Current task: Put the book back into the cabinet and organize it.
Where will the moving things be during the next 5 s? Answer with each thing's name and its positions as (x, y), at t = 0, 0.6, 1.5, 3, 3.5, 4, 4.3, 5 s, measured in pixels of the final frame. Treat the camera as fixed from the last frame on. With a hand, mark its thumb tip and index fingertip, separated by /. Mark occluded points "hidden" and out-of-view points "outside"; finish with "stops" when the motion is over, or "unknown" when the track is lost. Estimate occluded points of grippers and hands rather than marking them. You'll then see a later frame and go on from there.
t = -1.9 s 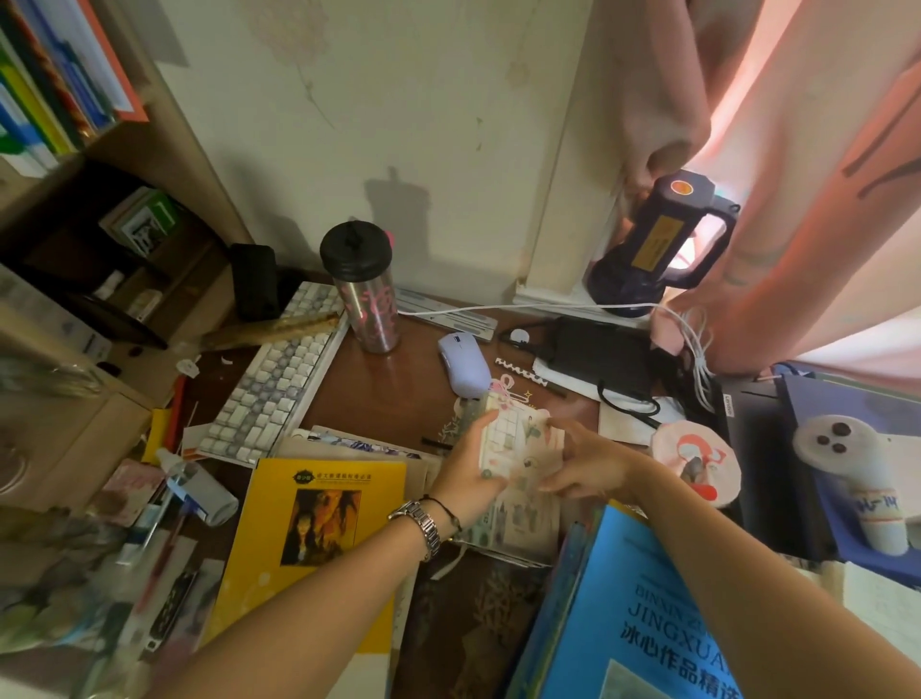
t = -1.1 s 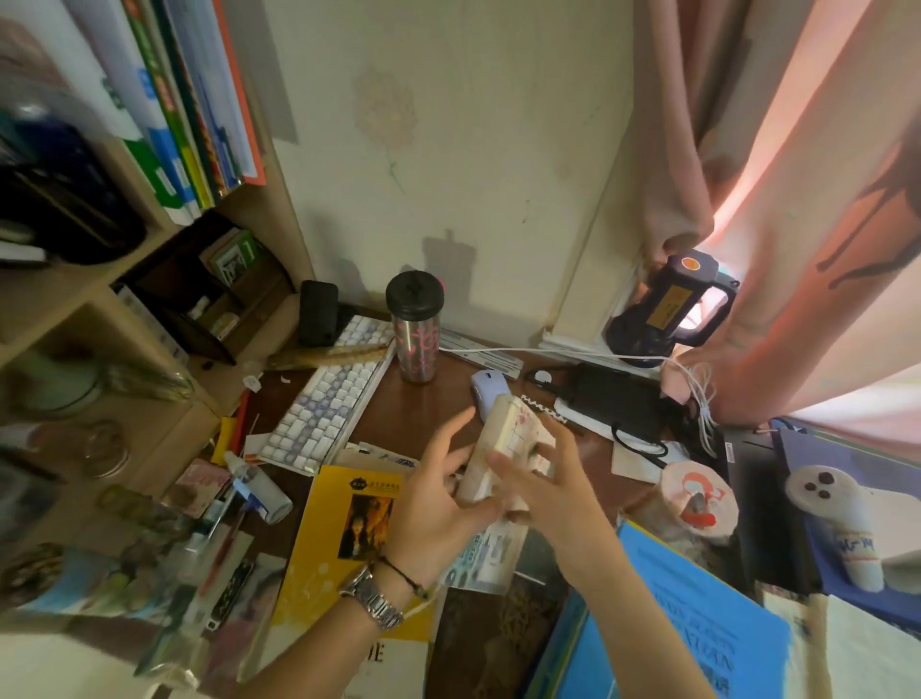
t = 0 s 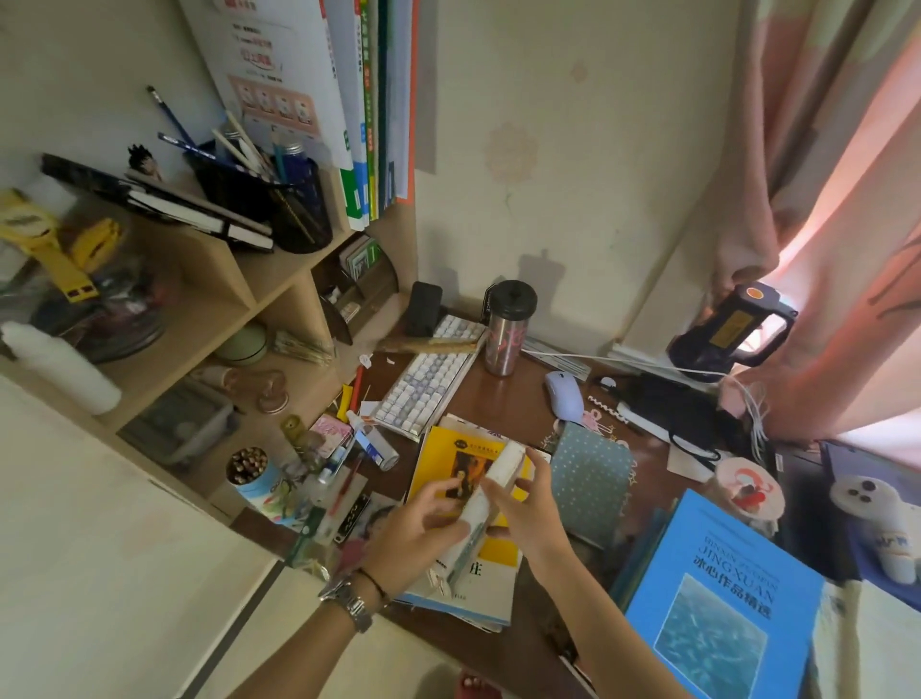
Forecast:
white illustrated notebook: (478, 516) (481, 528) (458, 264) outside outside outside outside outside
left hand: (474, 523)/(464, 480) (451, 539)/(460, 539) (410, 275)/(389, 211) outside outside outside outside outside
right hand: (484, 481)/(517, 446) (471, 512)/(513, 454) (478, 294)/(539, 199) outside outside outside outside outside

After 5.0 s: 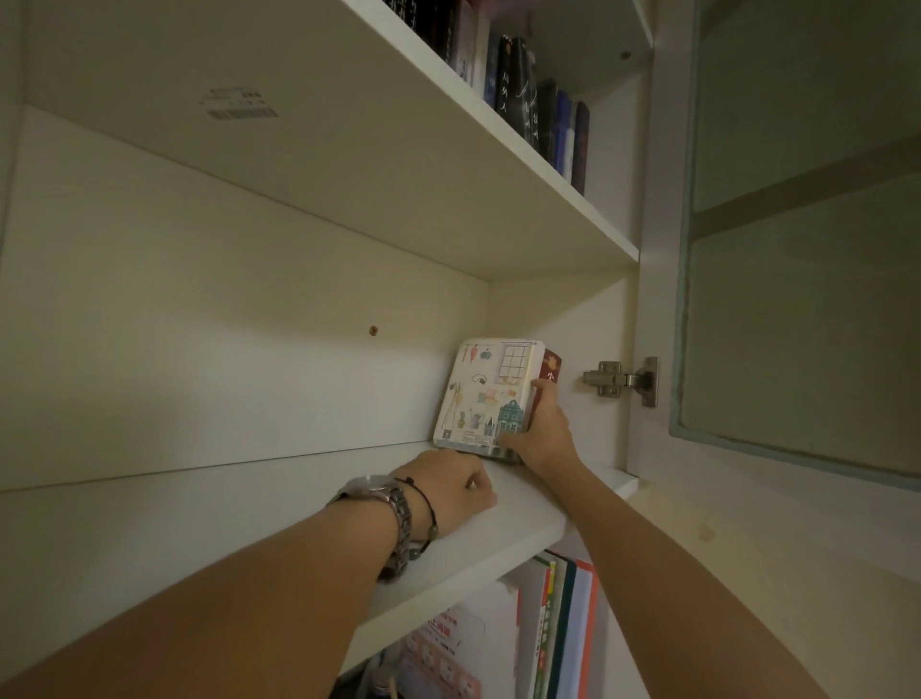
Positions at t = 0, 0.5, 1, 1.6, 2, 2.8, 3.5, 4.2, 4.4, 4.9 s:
left hand: (497, 485)/(492, 487) (498, 486)/(492, 487) (544, 508)/(534, 507) outside unknown
right hand: (499, 439)/(527, 386) (538, 434)/(550, 423) (804, 693)/outside outside unknown

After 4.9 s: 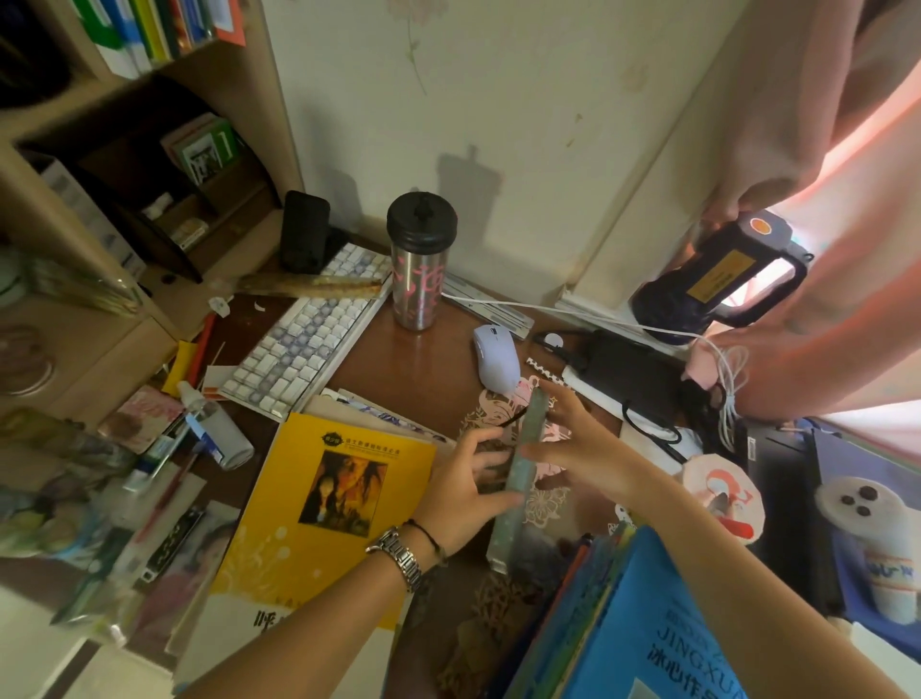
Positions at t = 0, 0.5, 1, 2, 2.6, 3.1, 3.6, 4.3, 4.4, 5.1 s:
blue polka-dot notebook: (518, 476) (544, 489) (550, 371) hidden hidden hidden hidden hidden hidden hidden
left hand: (522, 493)/(505, 429) (510, 523)/(509, 485) (482, 403)/(466, 358) unknown
right hand: (518, 453)/(531, 381) (561, 470)/(571, 394) (609, 360)/(628, 227) unknown

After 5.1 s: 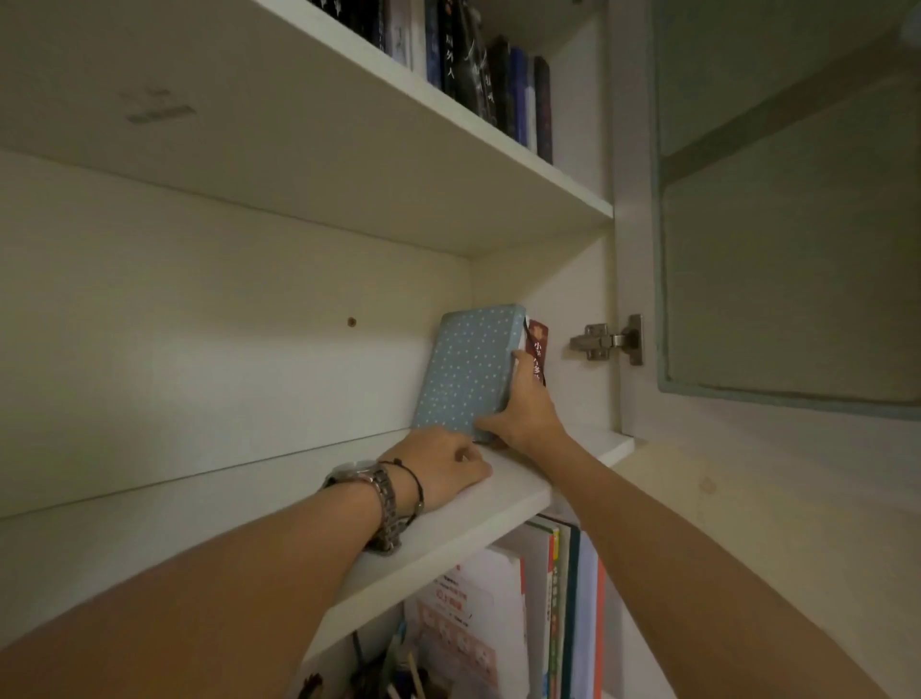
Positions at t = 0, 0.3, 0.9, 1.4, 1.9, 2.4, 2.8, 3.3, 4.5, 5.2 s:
left hand: (492, 458)/(483, 462) (493, 459)/(483, 460) (514, 468)/(500, 465) (617, 596)/(578, 574) outside unknown
right hand: (479, 423)/(505, 359) (477, 420)/(505, 366) (593, 467)/(596, 457) (788, 627)/(780, 612) unknown

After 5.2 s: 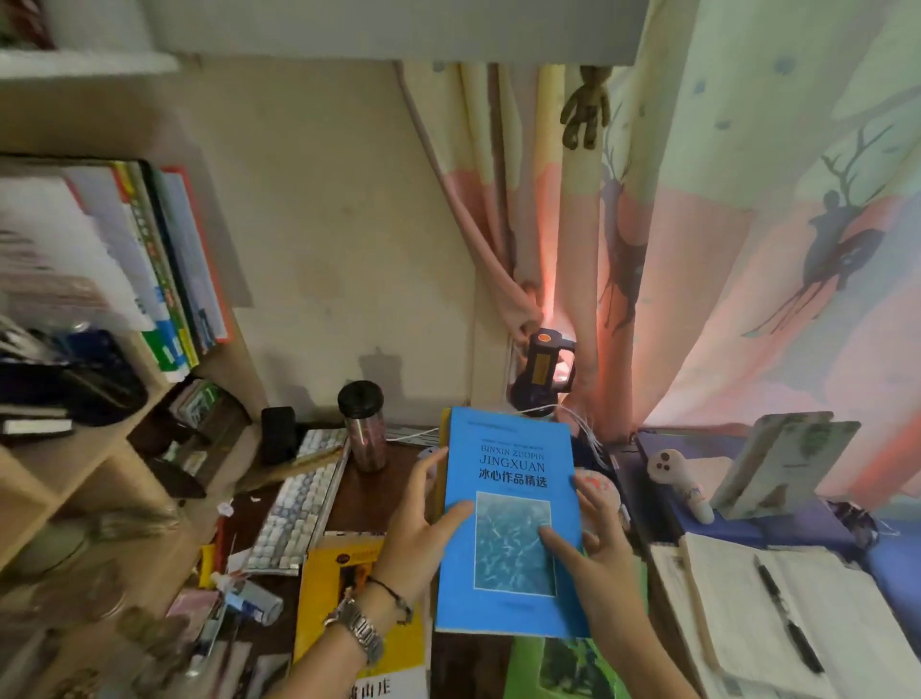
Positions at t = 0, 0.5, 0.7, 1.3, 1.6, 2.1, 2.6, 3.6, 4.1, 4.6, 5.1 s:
bunch of books with blue and yellow covers: (511, 522) (295, 344) (156, 234) outside outside outside outside outside outside outside outside
left hand: (475, 499)/(454, 451) (259, 304)/(213, 240) (112, 173)/(31, 78) unknown
right hand: (542, 527)/(567, 479) (369, 355)/(389, 297) (260, 268)/(277, 202) outside outside outside outside outside outside outside outside

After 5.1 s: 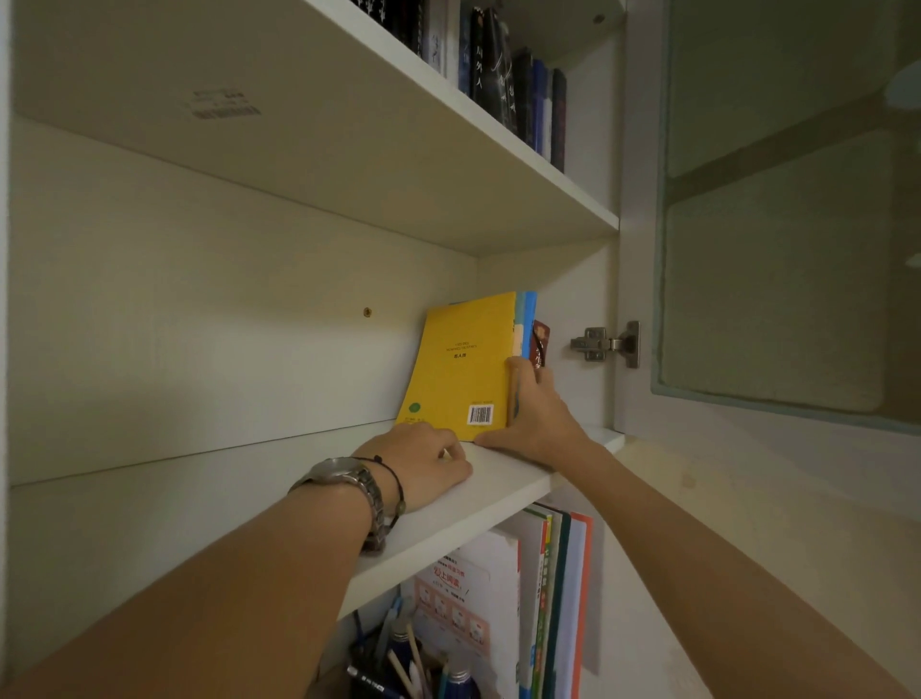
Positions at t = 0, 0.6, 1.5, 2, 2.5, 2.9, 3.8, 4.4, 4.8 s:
left hand: (470, 459)/(465, 463) (472, 459)/(467, 461) (471, 458)/(467, 460) (472, 457)/(462, 461) (603, 463)/(590, 481) outside unknown
right hand: (471, 436)/(505, 363) (466, 428)/(513, 361) (469, 425)/(506, 395) (577, 407)/(577, 417) (859, 655)/(853, 610) outside unknown

